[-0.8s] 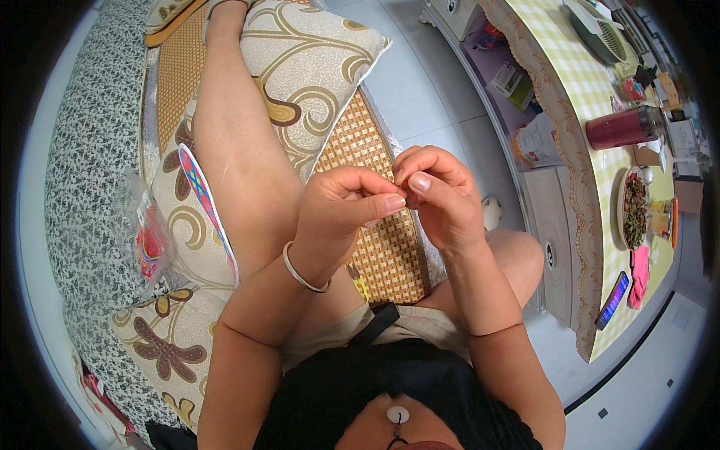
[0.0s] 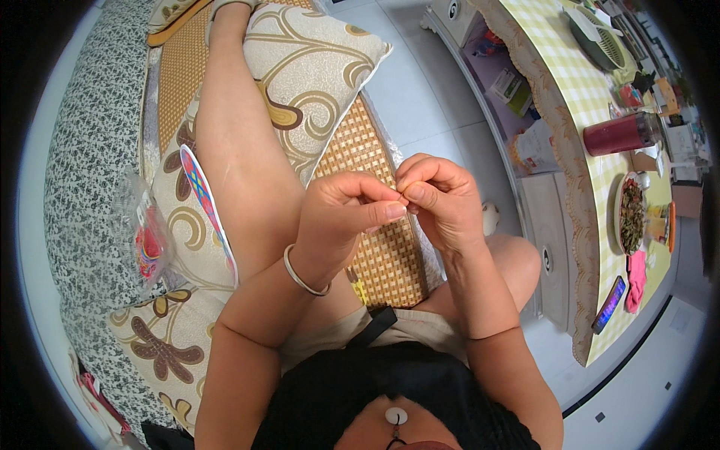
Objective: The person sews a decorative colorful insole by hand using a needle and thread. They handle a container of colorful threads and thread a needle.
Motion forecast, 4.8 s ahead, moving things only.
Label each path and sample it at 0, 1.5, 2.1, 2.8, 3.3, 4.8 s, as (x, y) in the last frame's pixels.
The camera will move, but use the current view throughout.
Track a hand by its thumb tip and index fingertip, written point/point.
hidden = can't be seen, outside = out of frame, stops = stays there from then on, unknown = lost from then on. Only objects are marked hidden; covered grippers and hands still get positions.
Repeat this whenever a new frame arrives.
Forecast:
right hand: (409, 188)/(407, 185) (411, 193)/(406, 186) (406, 192)/(405, 187) (418, 175)/(418, 173) (409, 190)/(409, 188) (405, 199)/(408, 193)

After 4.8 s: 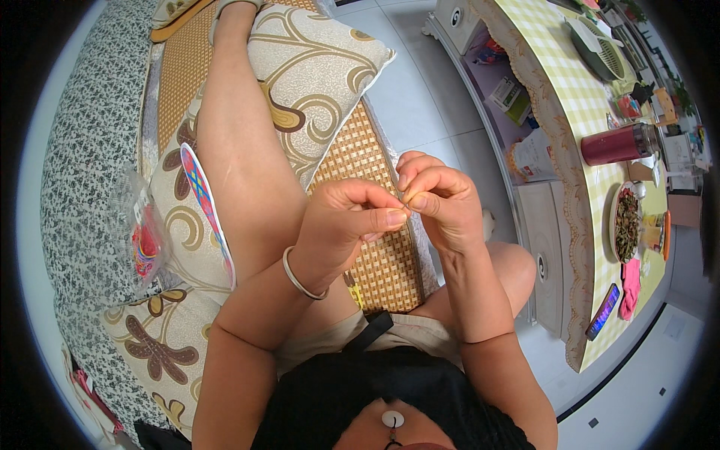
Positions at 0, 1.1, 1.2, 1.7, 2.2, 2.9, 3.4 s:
thin yellow thread: (407, 208) (403, 209) (400, 206) (396, 201) (400, 202) (401, 201) (391, 190)
left hand: (399, 216)/(400, 212) (399, 214)/(399, 212) (396, 214)/(396, 209) (394, 208)/(392, 202) (396, 210)/(391, 205) (395, 207)/(394, 204) (380, 184)/(385, 189)
right hand: (408, 205)/(411, 199) (408, 204)/(408, 199) (409, 198)/(407, 187) (411, 195)/(410, 192) (412, 195)/(411, 192) (415, 192)/(417, 193) (420, 191)/(425, 186)

